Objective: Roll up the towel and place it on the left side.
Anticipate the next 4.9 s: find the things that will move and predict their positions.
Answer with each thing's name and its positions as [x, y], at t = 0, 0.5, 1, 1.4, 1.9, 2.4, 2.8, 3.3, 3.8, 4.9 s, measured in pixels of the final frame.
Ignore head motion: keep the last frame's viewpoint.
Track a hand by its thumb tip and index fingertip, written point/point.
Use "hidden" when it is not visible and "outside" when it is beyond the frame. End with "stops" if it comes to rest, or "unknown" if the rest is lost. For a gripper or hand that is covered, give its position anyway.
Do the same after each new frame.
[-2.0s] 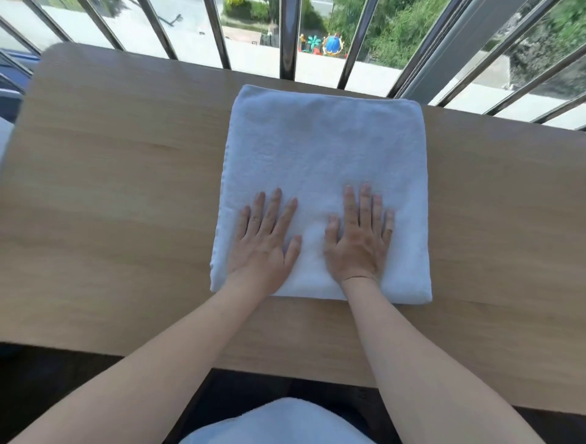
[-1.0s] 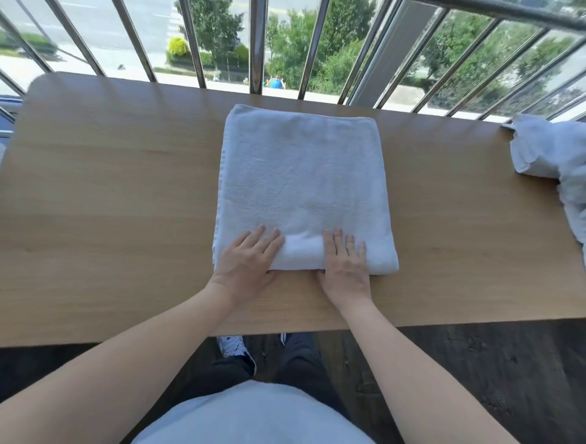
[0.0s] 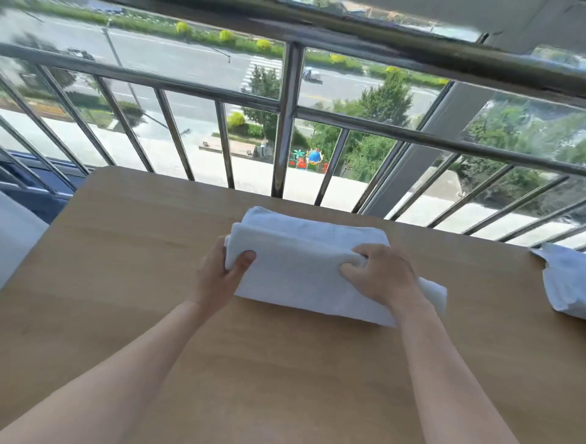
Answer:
white towel: [320, 270] [314, 250] [312, 258] [316, 254] [312, 255] [316, 256] [247, 259] [162, 223] [164, 209] [158, 204]
left hand: [252, 253]/[242, 251] [262, 205]/[243, 225] [262, 211]/[237, 213] [312, 223]/[307, 200] [300, 213]/[281, 189] [276, 217]/[250, 195] [193, 215]/[173, 190] [97, 173]/[83, 154] [105, 158]/[95, 145] [158, 183]/[161, 160]
right hand: [350, 267]/[363, 274] [331, 219]/[340, 217] [329, 211]/[336, 225] [338, 217]/[336, 213] [346, 232]/[353, 211] [364, 237]/[385, 222] [286, 240]/[315, 227] [198, 193]/[226, 185] [202, 181]/[225, 178] [167, 184]/[182, 167]

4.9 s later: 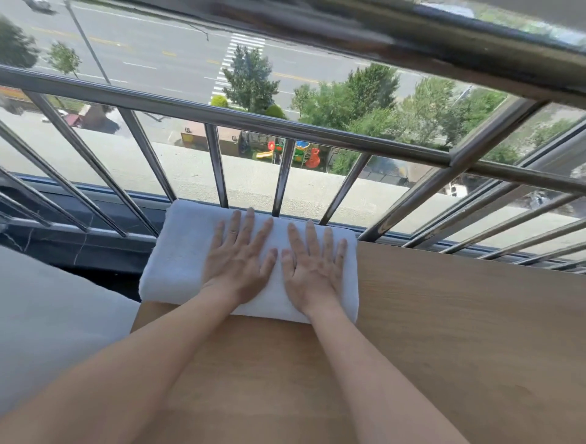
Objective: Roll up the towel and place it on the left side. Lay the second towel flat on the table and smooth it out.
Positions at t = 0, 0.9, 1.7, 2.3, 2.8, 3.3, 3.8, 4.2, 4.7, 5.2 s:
white towel: [255, 262] [240, 255] stops
white towel: hidden outside outside outside outside outside outside outside [547, 443] [485, 410]
left hand: [273, 248]/[267, 215] outside/[382, 412] outside outside outside outside outside outside outside [500, 442]/[414, 413]
right hand: [287, 250]/[294, 222] outside/[559, 415] outside outside outside outside outside outside outside [552, 433]/[545, 407]

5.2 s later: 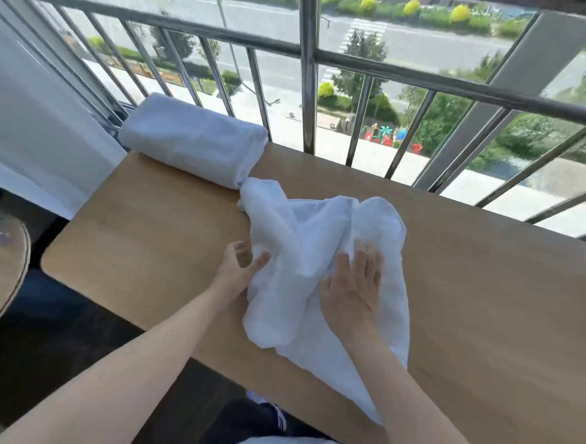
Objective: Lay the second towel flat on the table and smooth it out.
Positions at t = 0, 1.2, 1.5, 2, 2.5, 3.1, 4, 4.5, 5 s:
white towel: [322, 279] [391, 304] [373, 298] [367, 301] [364, 302] [363, 299] [364, 300] [354, 294] [354, 300]
left hand: [270, 251]/[248, 245] [307, 250]/[309, 252] [281, 238]/[286, 231] [269, 247]/[273, 241] [278, 212]/[278, 218] [286, 194]/[282, 196] [249, 267]/[251, 263] [238, 279]/[238, 275] [220, 295]/[216, 294]
right hand: [333, 277]/[340, 263] [337, 280]/[362, 266] [286, 268]/[313, 249] [283, 269]/[307, 249] [279, 270]/[301, 248] [277, 273]/[298, 248] [281, 268]/[300, 246] [268, 279]/[293, 263] [274, 305]/[294, 282]

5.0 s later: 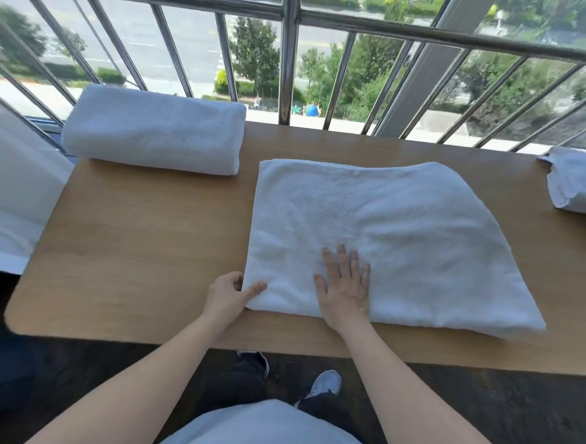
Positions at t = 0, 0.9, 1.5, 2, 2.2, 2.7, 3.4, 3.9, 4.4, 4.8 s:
white towel: [385, 245] [375, 247] [382, 241] [408, 243] [412, 247] [431, 262] [466, 262] [502, 264] [453, 268] [459, 250]
left hand: [268, 281]/[256, 284] [426, 276]/[409, 249] [466, 253]/[451, 217] [498, 276]/[459, 240] [530, 302]/[484, 257] [506, 323]/[530, 312] [520, 311]/[518, 300] outside/[572, 299] [538, 292]/[500, 257] [551, 295]/[521, 249]
right hand: [321, 272]/[332, 245] [467, 267]/[481, 243] [498, 220]/[475, 220] [464, 215]/[461, 220] [458, 226]/[455, 238] [492, 236]/[459, 259] [504, 250]/[469, 276] [562, 228]/[530, 218] [538, 219]/[541, 209] [553, 218]/[555, 199]

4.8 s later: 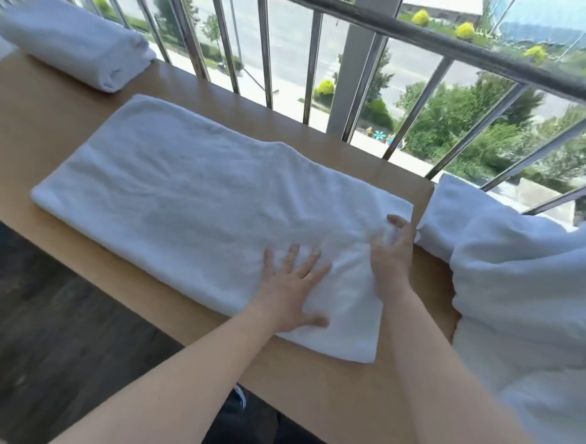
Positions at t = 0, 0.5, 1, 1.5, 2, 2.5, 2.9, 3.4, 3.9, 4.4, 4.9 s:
white towel: [238, 220] [235, 218] [231, 211] [221, 208] [215, 204] [225, 208] [225, 209] [226, 210] [226, 206] [236, 212] [242, 211]
left hand: [327, 319]/[328, 258] [315, 271]/[310, 226] [279, 229]/[279, 206] [242, 214]/[252, 190] [255, 209]/[265, 183] [255, 209]/[265, 188] [257, 215]/[270, 191] [262, 214]/[272, 193] [296, 205]/[303, 184] [300, 208]/[308, 183] [301, 206]/[308, 186]
right hand: [377, 236]/[387, 215] [380, 229]/[394, 210] [331, 249]/[344, 221] [273, 219]/[289, 199] [402, 245]/[391, 251] [400, 253]/[394, 260] [391, 242]/[389, 242] [402, 252]/[403, 267] [315, 212]/[330, 195] [379, 210]/[405, 200] [378, 260]/[408, 247]

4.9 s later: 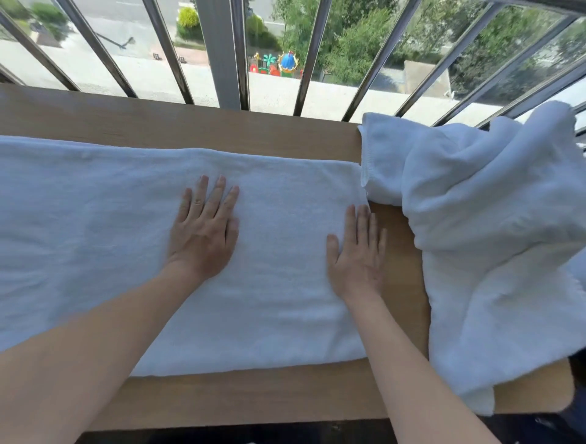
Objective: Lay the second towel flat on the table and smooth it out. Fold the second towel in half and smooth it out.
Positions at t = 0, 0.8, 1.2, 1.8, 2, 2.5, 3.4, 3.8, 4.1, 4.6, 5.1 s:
white towel: [165, 256] [147, 271] [155, 270] [146, 261] [140, 262] [135, 265] [135, 270] [135, 260] [144, 263] [159, 266] [195, 261]
left hand: [232, 217]/[230, 188] [245, 293]/[239, 253] [119, 293]/[131, 258] [2, 197]/outside [52, 214]/[48, 174] outside [64, 293]/[67, 249] [145, 248]/[148, 210] [150, 248]/[152, 213] [269, 243]/[263, 206] [358, 194]/[342, 158]
right hand: [336, 236]/[357, 210] [335, 306]/[364, 276] [140, 279]/[167, 242] [91, 261]/[118, 224] [97, 262]/[122, 223] [100, 261]/[123, 222] [99, 264]/[116, 228] [185, 220]/[194, 187] [204, 174]/[222, 152] [312, 242]/[330, 214] [357, 298]/[366, 309]

